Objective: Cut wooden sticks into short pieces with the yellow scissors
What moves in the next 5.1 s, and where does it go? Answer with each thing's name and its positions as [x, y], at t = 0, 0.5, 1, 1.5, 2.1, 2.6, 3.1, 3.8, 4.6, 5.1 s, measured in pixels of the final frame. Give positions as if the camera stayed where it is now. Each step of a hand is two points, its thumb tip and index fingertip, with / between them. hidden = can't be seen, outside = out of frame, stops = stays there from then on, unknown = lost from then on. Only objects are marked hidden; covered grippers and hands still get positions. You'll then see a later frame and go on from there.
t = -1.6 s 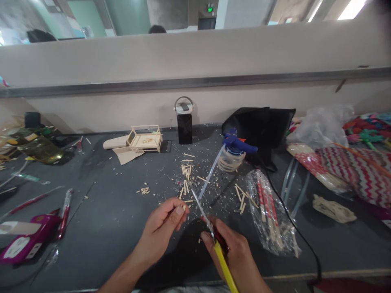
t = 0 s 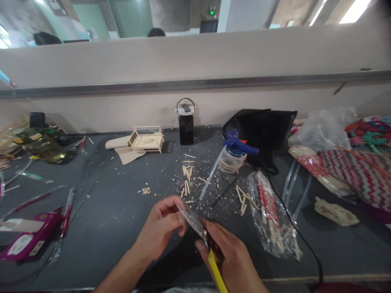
scissors with yellow and red handles: [208, 247] [208, 245] [220, 242] [228, 239] [248, 230] [241, 227] [241, 229] [239, 226] [239, 229] [206, 233]
tiny wooden stick piece: [185, 215] [184, 213] [182, 206] [170, 200] [142, 192] [141, 191] hidden hidden hidden hidden
short wooden stick: [189, 202] [189, 202] [189, 202] [189, 202] [189, 202] [189, 202] [189, 202] [189, 203] [181, 179] [180, 183]
left hand: [188, 216]/[184, 218] [191, 216]/[188, 218] [181, 205]/[182, 213] [171, 199]/[174, 208] [141, 192]/[143, 192] [137, 193]/[141, 190] [155, 196]/[155, 201] [183, 204]/[186, 208] [178, 183]/[181, 180] [178, 187]/[174, 189]
right hand: [202, 241]/[195, 222] [206, 241]/[197, 223] [207, 235]/[204, 226] [213, 233]/[210, 221] [233, 226]/[230, 209] [229, 223]/[226, 210] [228, 223]/[224, 210] [228, 220]/[223, 210] [228, 223]/[220, 210] [194, 233]/[188, 218]

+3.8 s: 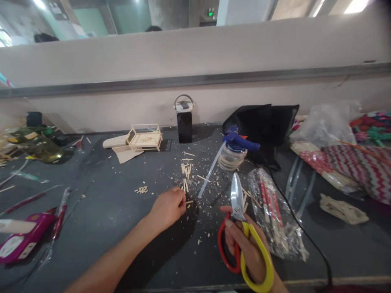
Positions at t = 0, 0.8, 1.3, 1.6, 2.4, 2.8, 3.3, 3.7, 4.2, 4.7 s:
scissors with yellow and red handles: [241, 225] [240, 229] [204, 232] [203, 231] [200, 229] [196, 234] [192, 231] stops
short wooden stick: [188, 202] [179, 177] [178, 180] [181, 182] [185, 190] [182, 194] [181, 198] stops
left hand: [182, 202]/[185, 207] [175, 180]/[179, 177] [175, 184]/[171, 186] [174, 184]/[173, 187] [167, 182]/[184, 174] [175, 195]/[187, 188] [173, 202]/[187, 193] [175, 203]/[188, 194] [177, 201]/[189, 196] [177, 199]/[190, 196]
right hand: [228, 219]/[223, 209] [228, 222]/[220, 209] [192, 233]/[185, 217] [189, 230]/[183, 218] [185, 226]/[183, 224] [178, 232]/[179, 229] [175, 230]/[173, 225] [175, 226]/[177, 236] [178, 224]/[176, 228] [172, 228]/[180, 234]

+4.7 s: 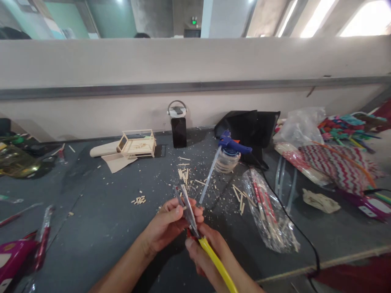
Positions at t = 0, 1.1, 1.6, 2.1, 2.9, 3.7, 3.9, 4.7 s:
scissors with yellow and red handles: [199, 238] [210, 245] [208, 240] [222, 234] [230, 225] [228, 226] [218, 246] [214, 253]
short wooden stick: [186, 208] hidden hidden hidden [210, 236] [195, 218] [187, 208] [191, 217]
left hand: [183, 209]/[194, 204] [199, 219]/[204, 218] [199, 212]/[205, 214] [193, 218]/[199, 225] [201, 228]/[196, 237] [193, 222]/[194, 228] [186, 213]/[186, 217] [189, 215]/[188, 214]
right hand: [180, 240]/[187, 245] [203, 247]/[199, 257] [199, 244]/[193, 247] [211, 233]/[204, 224] [214, 225]/[213, 213] [214, 223]/[209, 214] [208, 244]/[197, 235] [201, 249]/[193, 246]

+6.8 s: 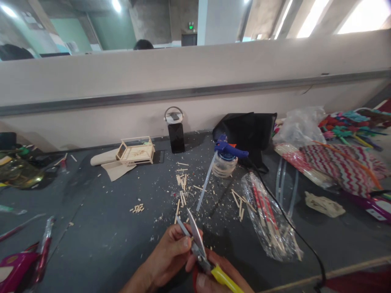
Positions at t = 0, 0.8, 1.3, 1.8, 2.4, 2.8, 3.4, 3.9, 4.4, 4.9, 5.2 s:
scissors with yellow and red handles: [208, 267] [203, 254] [214, 253] [218, 253] [220, 242] [222, 243] [209, 250] [208, 249] [207, 250] [206, 249] [205, 248]
short wooden stick: [192, 238] [193, 233] [194, 231] [185, 226] [201, 245] hidden hidden hidden hidden hidden hidden
left hand: [191, 241]/[201, 241] [191, 227]/[194, 234] [194, 236]/[198, 235] [183, 224]/[184, 224] [203, 247]/[202, 247] [201, 249]/[208, 251] [189, 225]/[186, 219] [192, 224]/[190, 223] [188, 226]/[186, 221] stops
right hand: [201, 280]/[190, 277] [195, 257]/[191, 260] [202, 252]/[197, 250] [204, 252]/[200, 249] [203, 238]/[201, 225] [207, 238]/[202, 226] [211, 242]/[199, 220] [215, 243]/[199, 216] [217, 249]/[198, 224] [216, 246]/[196, 218] [215, 250]/[195, 219]

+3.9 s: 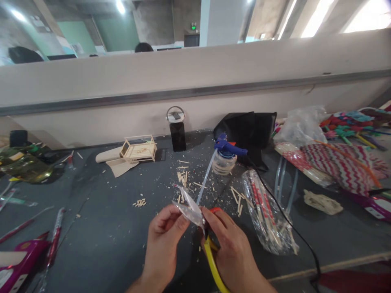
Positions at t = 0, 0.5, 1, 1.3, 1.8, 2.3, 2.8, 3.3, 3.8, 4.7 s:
scissors with yellow and red handles: [206, 238] [205, 240] [204, 238] [203, 238] [204, 240] [214, 233] [204, 239] [204, 241] [205, 243] [230, 238]
short wooden stick: hidden hidden hidden hidden hidden [184, 206] hidden hidden hidden [145, 201]
left hand: [191, 214]/[189, 213] [187, 216]/[186, 212] [186, 215]/[186, 213] [187, 215]/[186, 213] [187, 214]/[187, 214] [182, 207]/[186, 209] [185, 212]/[188, 218] [187, 216]/[190, 217] [186, 216]/[189, 217] [146, 204]/[151, 204]
right hand: [213, 234]/[198, 209] [215, 240]/[197, 216] [214, 237]/[196, 211] [213, 240]/[195, 211] [211, 246]/[194, 214] [208, 228]/[202, 212] [214, 239]/[197, 212] [212, 243]/[195, 216] [213, 244]/[196, 218] [216, 232]/[212, 223]

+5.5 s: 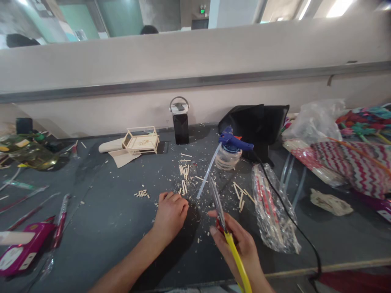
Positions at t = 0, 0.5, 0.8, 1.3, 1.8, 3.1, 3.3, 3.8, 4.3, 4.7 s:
scissors with yellow and red handles: [226, 232] [209, 234] [203, 235] [206, 236] [229, 229] [201, 233] [201, 233] [202, 232] stops
small wooden stick piece: [184, 206] [185, 201] [184, 205] [183, 202] [147, 197] hidden hidden hidden hidden hidden
left hand: [186, 204]/[188, 211] [186, 202]/[187, 204] [186, 205]/[186, 206] [181, 201]/[183, 207] [145, 200]/[150, 201] [186, 208]/[185, 208] [186, 208]/[186, 207] [183, 207]/[185, 203] stops
right hand: [213, 225]/[209, 216] [206, 231]/[201, 213] [207, 232]/[200, 210] [202, 231]/[194, 219] [216, 223]/[213, 215] [206, 230]/[197, 209] [210, 232]/[197, 208] stops

